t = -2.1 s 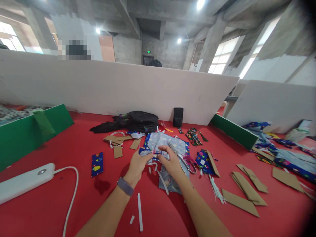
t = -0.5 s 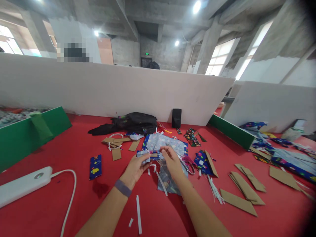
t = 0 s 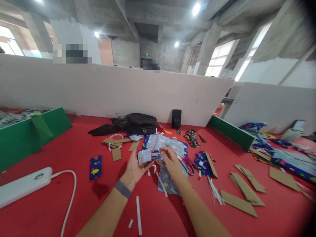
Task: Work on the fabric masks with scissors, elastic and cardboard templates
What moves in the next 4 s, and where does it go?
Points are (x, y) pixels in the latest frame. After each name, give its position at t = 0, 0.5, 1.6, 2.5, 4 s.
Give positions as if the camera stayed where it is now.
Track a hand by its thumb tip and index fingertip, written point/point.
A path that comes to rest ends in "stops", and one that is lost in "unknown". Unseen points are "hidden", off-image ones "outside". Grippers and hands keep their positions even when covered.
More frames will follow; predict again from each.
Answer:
blue patterned fabric-wrapped cardboard piece: (149, 156) (151, 156) (156, 155) stops
left hand: (139, 148)/(146, 151) (143, 149)/(149, 150) (149, 150)/(153, 148) (155, 155)/(155, 153) (155, 160)/(158, 151)

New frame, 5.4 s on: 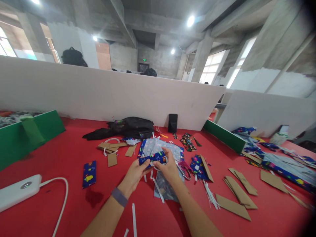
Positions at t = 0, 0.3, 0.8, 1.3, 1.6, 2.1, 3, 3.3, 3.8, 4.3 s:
blue patterned fabric-wrapped cardboard piece: (153, 158) (153, 158) (150, 159) (150, 159) (151, 157) (154, 157) (149, 162) (151, 166) (154, 165) (156, 164)
left hand: (150, 159)/(151, 157) (150, 159)/(151, 157) (148, 159)/(149, 157) (147, 159)/(147, 157) (148, 157)/(148, 156) (140, 151)/(148, 154) (148, 158)/(145, 161) (152, 161)/(147, 165) (157, 167)/(155, 168) (155, 167)/(153, 171)
right hand: (155, 162)/(162, 148) (155, 161)/(162, 148) (159, 159)/(161, 150) (160, 159)/(159, 151) (160, 157)/(159, 154) (162, 155)/(163, 157) (158, 156)/(155, 156) (156, 159)/(157, 162) (158, 157)/(158, 159) (160, 157)/(159, 155)

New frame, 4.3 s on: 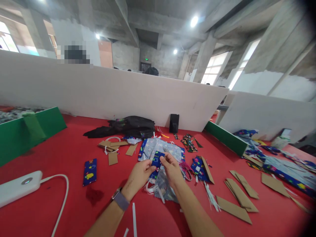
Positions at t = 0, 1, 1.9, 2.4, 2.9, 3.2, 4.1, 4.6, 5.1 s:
blue patterned fabric-wrapped cardboard piece: (157, 164) (157, 160) (152, 158) (156, 161) (155, 161) (155, 151) (144, 155) stops
large silver scissors: (180, 167) (180, 167) (180, 167) (180, 167) (180, 167) (180, 167) (180, 167) (180, 167) (174, 163)
left hand: (156, 167)/(154, 171) (154, 164)/(156, 161) (153, 161)/(151, 162) (150, 165)/(152, 164) (149, 161)/(153, 159) (156, 165)/(157, 165) (150, 158)/(151, 156) (149, 158)/(148, 157) (148, 158)/(146, 158)
right hand: (161, 157)/(161, 155) (165, 157)/(165, 156) (158, 161)/(160, 151) (161, 159)/(160, 157) (158, 162)/(156, 160) (165, 155)/(165, 153) (154, 161)/(153, 163) (158, 160)/(157, 164) (175, 174)/(178, 168)

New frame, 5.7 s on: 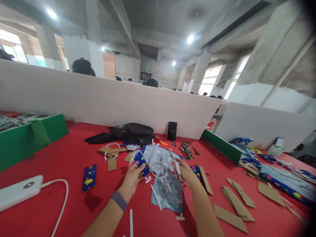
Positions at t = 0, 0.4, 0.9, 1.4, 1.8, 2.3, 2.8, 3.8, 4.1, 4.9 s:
blue patterned fabric-wrapped cardboard piece: (142, 163) (142, 164) (138, 161) (134, 156) stops
large silver scissors: (177, 165) (181, 156) (166, 159) (151, 169) stops
left hand: (146, 164)/(145, 164) (147, 165)/(145, 165) (142, 160)/(141, 159) (139, 160)/(135, 158) (140, 161)/(137, 157) stops
right hand: (172, 162)/(173, 160) (180, 157)/(179, 153) (163, 163)/(162, 158) (149, 178)/(152, 168) (149, 179)/(152, 168) (149, 181)/(152, 169) (149, 179)/(152, 170) (150, 177)/(152, 171) stops

